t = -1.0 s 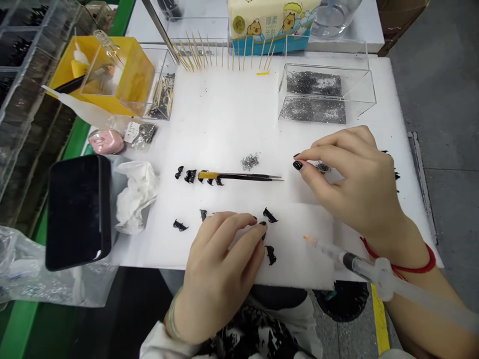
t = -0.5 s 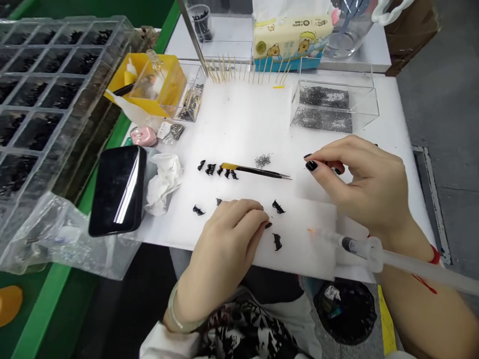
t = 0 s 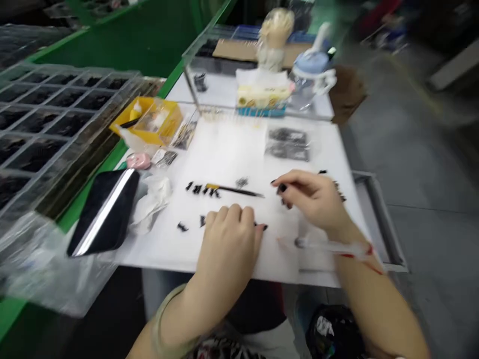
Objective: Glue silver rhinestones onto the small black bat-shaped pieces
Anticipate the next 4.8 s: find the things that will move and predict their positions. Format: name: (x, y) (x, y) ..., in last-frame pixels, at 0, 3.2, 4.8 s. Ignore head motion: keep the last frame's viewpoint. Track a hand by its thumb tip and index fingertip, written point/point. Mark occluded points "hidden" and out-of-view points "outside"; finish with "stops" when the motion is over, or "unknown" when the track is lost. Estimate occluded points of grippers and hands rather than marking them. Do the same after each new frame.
clear glue syringe with orange tip: (329, 247) (302, 181) hidden
left hand: (253, 224)/(251, 225) (234, 245)/(239, 239) (236, 251)/(244, 245)
right hand: (276, 187)/(272, 187) (291, 192)/(276, 201) unknown

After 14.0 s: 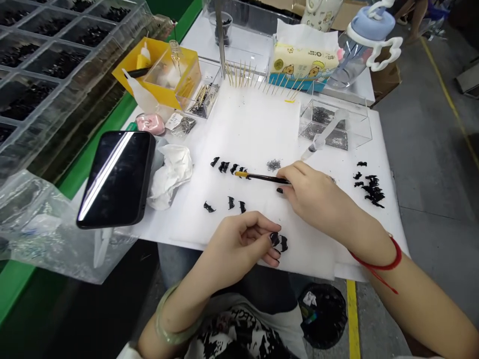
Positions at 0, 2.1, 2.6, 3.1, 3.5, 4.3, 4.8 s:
black tweezers with yellow end: (267, 178) hidden hidden hidden (326, 198) (328, 197) (325, 193)
small black bat-shaped piece: (275, 238) (277, 239) (276, 238) (272, 229) (283, 211) (282, 210) (280, 207)
left hand: (279, 238)/(280, 234) (277, 243)/(281, 237) (272, 236)/(280, 235) (271, 233)/(282, 210) (282, 211)/(296, 201) (282, 209)/(288, 201) (278, 210)/(287, 198)

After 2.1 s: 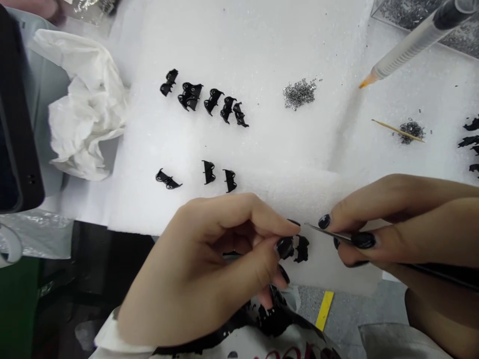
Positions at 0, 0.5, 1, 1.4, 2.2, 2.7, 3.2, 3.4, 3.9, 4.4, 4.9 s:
small black bat-shaped piece: (289, 246) (288, 246) (282, 239) (314, 208) (312, 204) (306, 196) (304, 197) stops
left hand: (289, 251)/(297, 245) (281, 237)/(296, 244) (279, 240)/(312, 203) unknown

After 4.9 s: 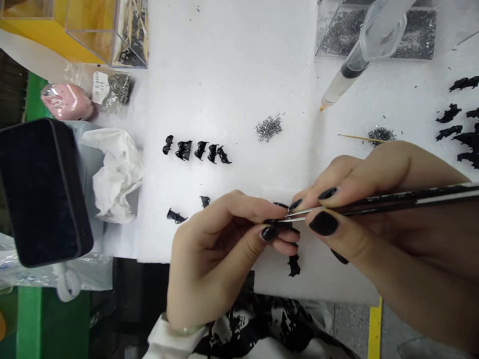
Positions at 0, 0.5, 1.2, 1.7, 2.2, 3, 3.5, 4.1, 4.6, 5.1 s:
black tweezers with yellow end: hidden hidden (392, 185) (392, 184) (391, 181) hidden hidden hidden outside hidden
small black bat-shaped piece: (278, 223) (280, 226) (280, 226) (281, 227) (280, 227) (281, 227) (279, 231) (279, 229) (131, 183) hidden
left hand: (271, 227)/(286, 216) (272, 232)/(289, 218) (273, 231)/(289, 216) (277, 231)/(289, 219) (276, 230)/(290, 218) (273, 231)/(282, 218) (269, 229)/(271, 214) (274, 224)/(277, 214) (143, 207)/(119, 186) (173, 191)/(177, 177)
right hand: (309, 214)/(340, 224) (324, 206)/(344, 213) (326, 205)/(338, 205) (319, 210)/(333, 213) (321, 204)/(330, 206) unknown

